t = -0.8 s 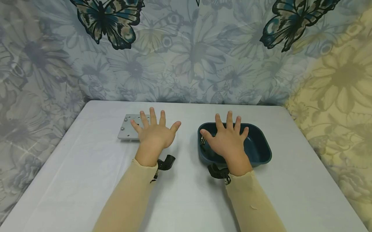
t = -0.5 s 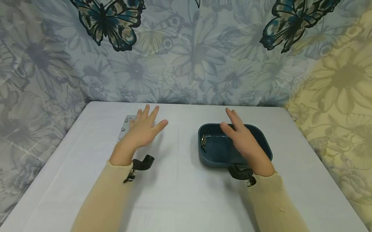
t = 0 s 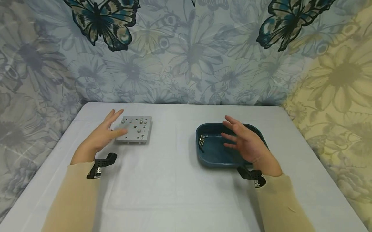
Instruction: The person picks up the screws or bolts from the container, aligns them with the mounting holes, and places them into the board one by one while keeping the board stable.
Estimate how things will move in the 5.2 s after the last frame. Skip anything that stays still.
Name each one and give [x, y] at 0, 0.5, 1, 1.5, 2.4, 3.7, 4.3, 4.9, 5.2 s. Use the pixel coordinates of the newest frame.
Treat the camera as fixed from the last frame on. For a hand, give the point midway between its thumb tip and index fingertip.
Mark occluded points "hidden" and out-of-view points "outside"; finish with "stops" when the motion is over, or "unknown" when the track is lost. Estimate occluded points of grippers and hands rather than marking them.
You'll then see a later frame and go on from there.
perforated metal board: [134, 129] [134, 129] [136, 129] [143, 131] [154, 140] stops
black bolt: hidden hidden hidden hidden hidden hidden [220, 127] [209, 122] [187, 124]
left hand: [129, 118] [126, 128] [127, 130] [133, 133] [146, 143] stops
right hand: [234, 120] [217, 136] [210, 147] [208, 150] [208, 154] [214, 143] [226, 128] [214, 121] [194, 120]

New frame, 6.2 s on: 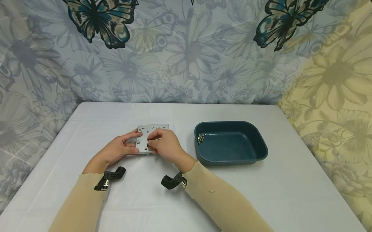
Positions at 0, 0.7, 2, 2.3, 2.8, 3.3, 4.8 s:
right hand: [152, 141] [150, 144] [151, 146] [152, 147] [163, 135] [218, 117] [208, 144]

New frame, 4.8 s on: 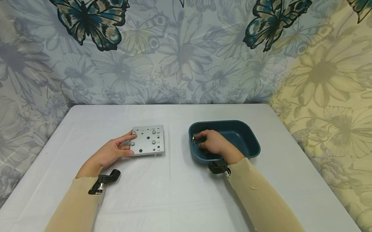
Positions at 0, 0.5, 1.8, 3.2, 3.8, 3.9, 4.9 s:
silver bolt: hidden hidden [200, 136] [164, 138] [156, 146] stops
right hand: [202, 144] [202, 145] [206, 139] [169, 134] [160, 142] [160, 143] [160, 145]

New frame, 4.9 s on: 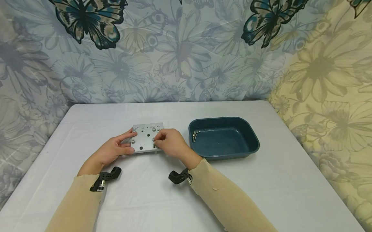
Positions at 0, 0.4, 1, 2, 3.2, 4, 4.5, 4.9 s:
right hand: [159, 143] [160, 143] [160, 143] [201, 113] [202, 141] [200, 143] [200, 141] [205, 136]

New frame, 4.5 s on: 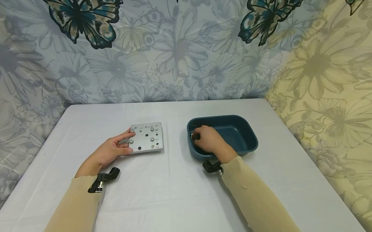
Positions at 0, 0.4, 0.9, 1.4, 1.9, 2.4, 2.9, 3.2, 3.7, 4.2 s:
silver bolt: hidden [197, 131] [202, 124] [197, 123] [171, 126] [156, 132] [157, 139] [157, 141] stops
right hand: [199, 140] [203, 135] [205, 124] [203, 117] [176, 121] [161, 131] [161, 135] [161, 137] [160, 138] [161, 140]

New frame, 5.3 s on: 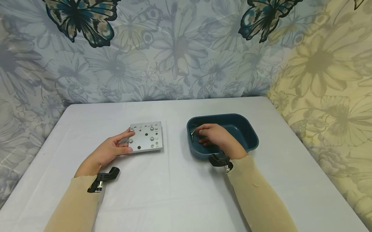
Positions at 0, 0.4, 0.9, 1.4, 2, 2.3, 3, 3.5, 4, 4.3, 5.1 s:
silver bolt: hidden hidden hidden hidden hidden [194, 134] [206, 126] [206, 116] [196, 106] [175, 110] [156, 128]
right hand: [203, 131] [202, 135] [201, 138] [199, 140] [197, 142] [199, 141] [209, 127] [214, 112] [200, 104] [180, 107] [161, 126]

